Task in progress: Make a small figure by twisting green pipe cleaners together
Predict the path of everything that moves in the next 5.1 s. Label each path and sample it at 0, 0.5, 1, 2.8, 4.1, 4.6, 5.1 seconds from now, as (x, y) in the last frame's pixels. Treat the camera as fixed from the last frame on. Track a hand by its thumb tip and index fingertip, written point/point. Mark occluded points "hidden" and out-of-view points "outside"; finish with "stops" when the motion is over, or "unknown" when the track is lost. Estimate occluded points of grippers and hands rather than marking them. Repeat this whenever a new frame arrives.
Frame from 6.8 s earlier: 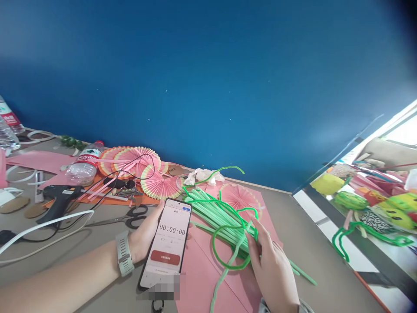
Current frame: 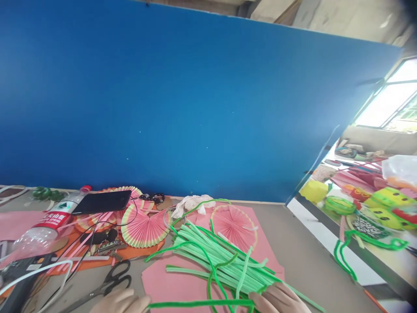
green pipe cleaner: hidden hidden hidden (218, 234) (211, 259) (209, 253) (207, 259)
green pipe cleaner: (199, 248) (199, 248) (196, 242) (224, 226) (222, 261) (216, 257) (213, 264)

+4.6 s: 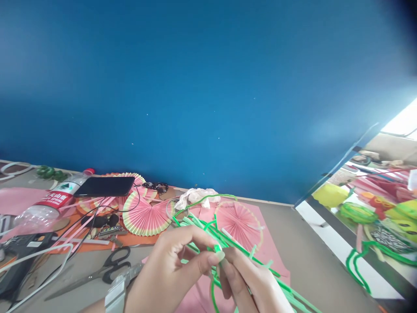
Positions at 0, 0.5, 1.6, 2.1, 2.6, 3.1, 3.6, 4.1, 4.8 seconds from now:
green pipe cleaner: (218, 252) (217, 259) (199, 205) (217, 268) (211, 259) (199, 194) (208, 204) (208, 215) (176, 203)
green pipe cleaner: (220, 253) (219, 261) (199, 204) (219, 267) (214, 257) (201, 196) (210, 206) (209, 217) (177, 205)
left hand: (216, 253)/(218, 251) (213, 245)/(210, 259) (108, 158)/(111, 162) (221, 276)/(223, 279) (198, 255)/(191, 283) (180, 198)/(184, 217) (191, 221)/(201, 226) (198, 221)/(207, 234) (182, 211)/(179, 232)

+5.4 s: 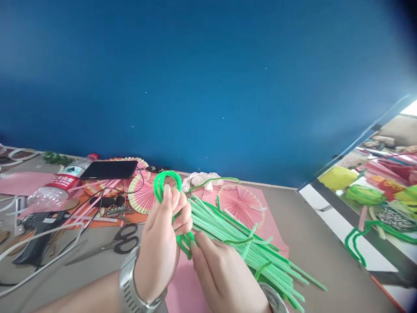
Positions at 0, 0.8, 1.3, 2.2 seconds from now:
green pipe cleaner: (167, 175) (169, 181) (179, 181) (180, 183)
green pipe cleaner: (168, 177) (170, 183) (180, 184) (182, 185)
left hand: (174, 187)/(177, 210) (182, 185)/(177, 200) (185, 187)/(183, 208) (192, 188)/(183, 212)
right hand: (193, 245)/(195, 268) (190, 240)/(192, 272) (189, 237)/(180, 283) (189, 238)/(182, 276)

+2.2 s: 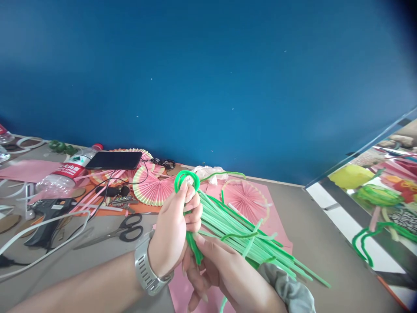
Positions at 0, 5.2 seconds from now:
green pipe cleaner: (187, 175) (179, 284)
left hand: (199, 180)/(189, 205) (162, 175)/(167, 230)

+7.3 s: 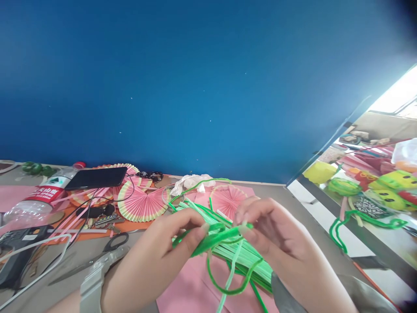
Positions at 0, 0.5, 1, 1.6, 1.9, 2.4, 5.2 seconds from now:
green pipe cleaner: (205, 232) (208, 221) (212, 256) (218, 251) (216, 257) (212, 230) (207, 254)
green pipe cleaner: (228, 234) (365, 226) (223, 254) (223, 258) (238, 259) (243, 249) (290, 250)
left hand: (205, 225)/(205, 241) (200, 215)/(201, 233) (217, 239)/(213, 266) (219, 263)/(209, 288) (215, 250)/(206, 275) (202, 230)/(207, 242) (202, 258)/(210, 262)
right hand: (244, 223)/(246, 225) (339, 188)/(325, 202) (222, 258)/(230, 264) (227, 262)/(237, 287) (245, 250)/(239, 261) (252, 222)/(255, 234) (286, 244)/(282, 246)

